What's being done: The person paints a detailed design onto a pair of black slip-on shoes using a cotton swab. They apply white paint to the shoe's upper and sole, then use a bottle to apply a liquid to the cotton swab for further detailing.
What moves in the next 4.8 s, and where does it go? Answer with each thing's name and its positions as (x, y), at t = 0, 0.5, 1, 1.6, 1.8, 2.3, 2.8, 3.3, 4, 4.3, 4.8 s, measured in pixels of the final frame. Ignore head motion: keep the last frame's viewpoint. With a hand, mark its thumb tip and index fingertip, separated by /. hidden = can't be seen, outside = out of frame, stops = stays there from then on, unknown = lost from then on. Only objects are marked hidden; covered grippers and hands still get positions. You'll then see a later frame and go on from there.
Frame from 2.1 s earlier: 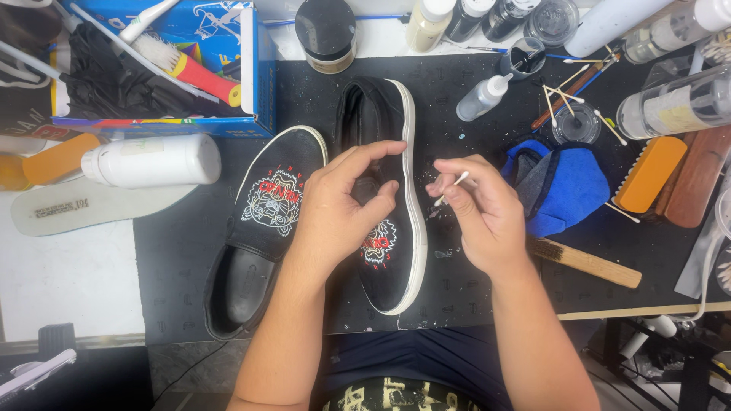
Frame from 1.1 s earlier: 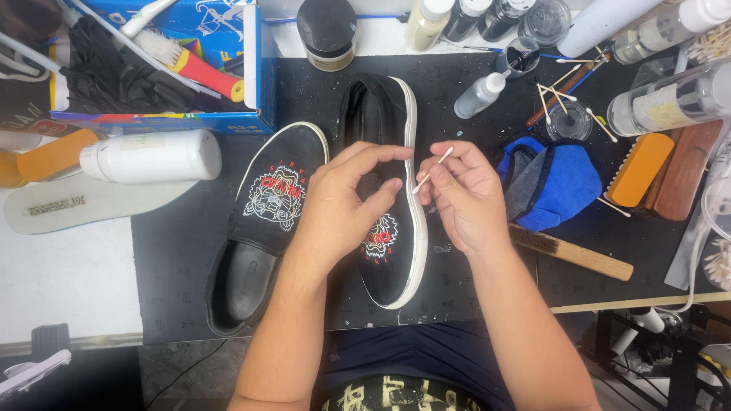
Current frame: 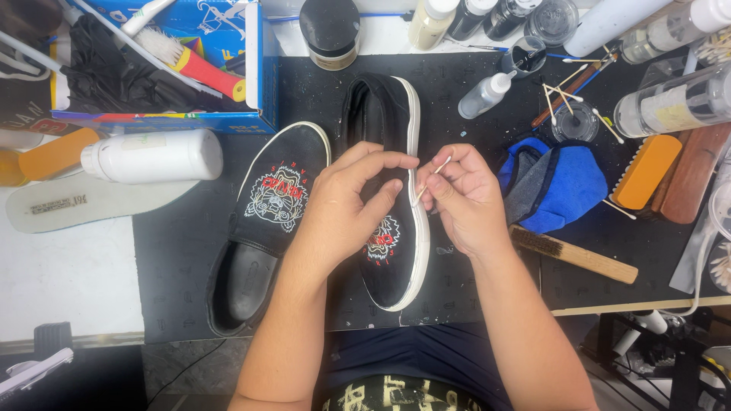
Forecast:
cotton swab: (433, 178) (434, 181) (490, 181) (475, 198) (450, 147) (439, 152) (443, 158) (444, 160) (444, 161) (448, 157) (451, 153)
small clear squeeze bottle: (484, 96) (484, 96) (484, 96) (484, 96) (484, 96) (524, 150) (529, 175) (523, 175) (522, 175) (519, 124) (501, 91)
left hand: (398, 185)/(410, 160) (399, 185)/(411, 160) (410, 192)/(422, 151) (460, 194)/(459, 183) (433, 158)/(429, 149) (423, 166)/(418, 161) (429, 171)/(424, 165) (430, 176)/(427, 168) (431, 175)/(427, 167) (434, 171)/(428, 164) (438, 173)/(432, 167)
right hand: (432, 175)/(439, 162) (431, 177)/(439, 163) (512, 172)/(508, 159) (493, 186)/(492, 159) (491, 126)/(527, 90) (498, 161)/(530, 128) (507, 186)/(537, 152) (502, 189)/(528, 154) (505, 186)/(529, 154) (500, 138)/(528, 109) (504, 130)/(541, 105)

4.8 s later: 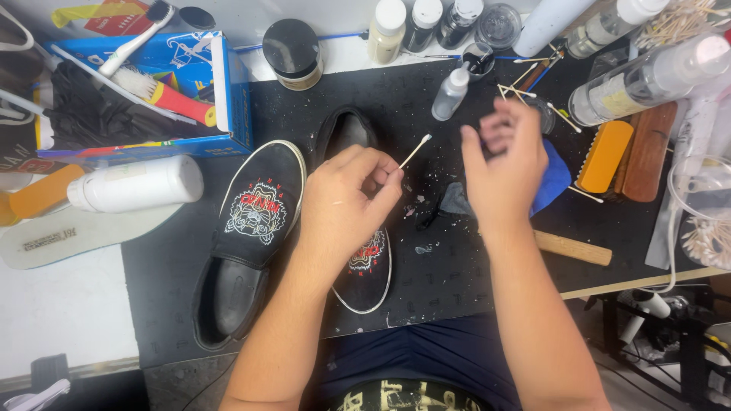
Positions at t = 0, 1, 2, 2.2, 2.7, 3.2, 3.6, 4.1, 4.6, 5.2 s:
cotton swab: (408, 158) (448, 197) (402, 211) (403, 213) (403, 214) stops
left hand: (398, 177)/(393, 172) (384, 211)/(368, 169) (356, 215)/(365, 181) (360, 214)/(369, 186) (361, 215)/(364, 198) (362, 215)/(361, 201) (362, 215)/(357, 204) stops
right hand: (462, 134)/(490, 108) (451, 198)/(447, 194) (403, 215)/(394, 212) (402, 214)/(394, 211) (401, 215)/(394, 213) (400, 218)/(393, 219) (400, 217)/(395, 218) (402, 215)/(399, 214) (400, 218)/(398, 221) (399, 217)/(398, 221)

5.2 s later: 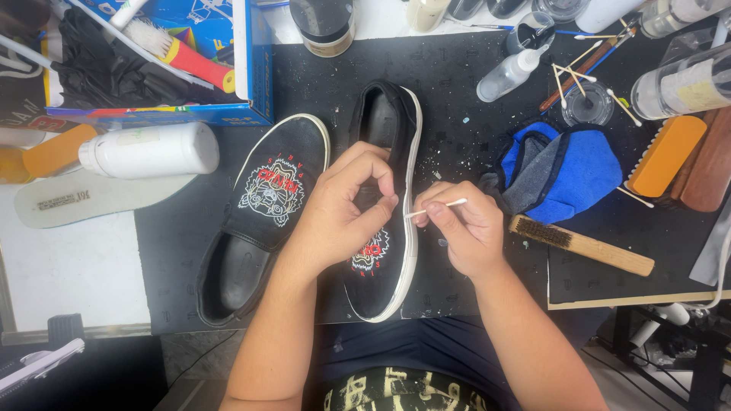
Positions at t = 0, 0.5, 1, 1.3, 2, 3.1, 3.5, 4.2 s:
right hand: (432, 206)/(430, 211) (433, 204)/(431, 209) (435, 215)/(434, 209) (432, 214)/(429, 208) (427, 216)/(424, 213) (427, 214)/(426, 206) (421, 216)/(420, 205) (420, 220)/(424, 213)

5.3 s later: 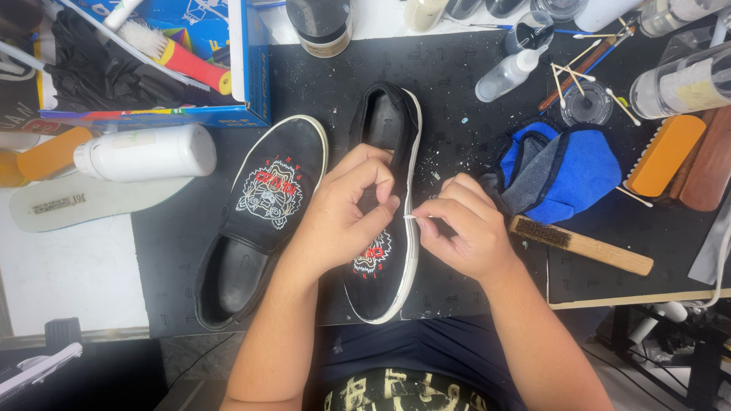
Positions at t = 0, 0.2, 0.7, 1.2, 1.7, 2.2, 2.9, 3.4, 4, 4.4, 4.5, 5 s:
black slip-on shoe with tiger embroidery: (382, 202) (382, 203) (381, 190) (386, 168) (392, 169) stops
cotton swab: (429, 217) (429, 220) (480, 208) (575, 195) hidden hidden hidden hidden hidden hidden hidden hidden
small clear squeeze bottle: (506, 75) (506, 75) (506, 75) (506, 75) (506, 75) (506, 75) (506, 75) (506, 75) (506, 75) (504, 81) (523, 96) (530, 196)
cotton swab: hidden hidden hidden hidden hidden hidden hidden (506, 146) (441, 207) (428, 184) (429, 185) (446, 185)
left hand: (394, 205)/(378, 200) (395, 205)/(379, 200) (399, 183)/(387, 183) (424, 166)/(416, 140) (432, 171)/(420, 144) (416, 158)/(407, 144) (424, 160)/(417, 149) (417, 168)/(410, 154) (450, 209)/(459, 198) (430, 191)/(429, 171) (438, 193)/(429, 179) (453, 191)/(444, 185)
right hand: (419, 221)/(420, 214) (418, 221)/(420, 213) (470, 210)/(476, 203) (569, 194)/(575, 189) outside outside outside (506, 147)/(509, 140) (494, 187)/(520, 173) (496, 101)/(534, 84) (504, 119)/(540, 103) (515, 207)/(543, 178)

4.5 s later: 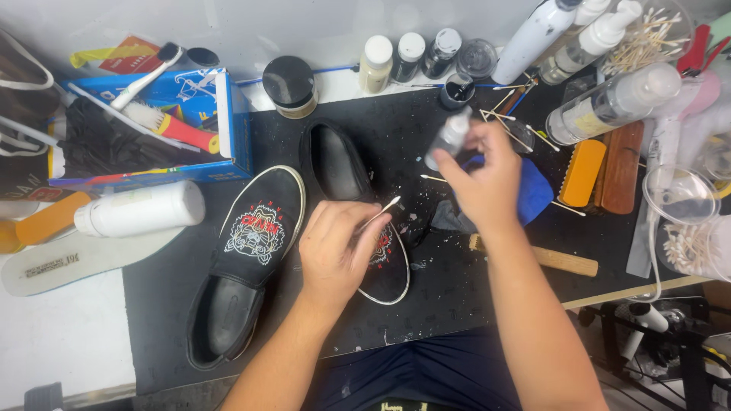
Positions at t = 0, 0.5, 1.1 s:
small clear squeeze bottle: (450, 138) (470, 216) (463, 215)
cotton swab: (378, 213) (393, 212) (394, 212)
left hand: (387, 220)/(377, 208) (401, 217)/(391, 212) (402, 216)/(392, 211)
right hand: (436, 157)/(461, 141) (458, 226)/(472, 198) (454, 226)/(464, 199)

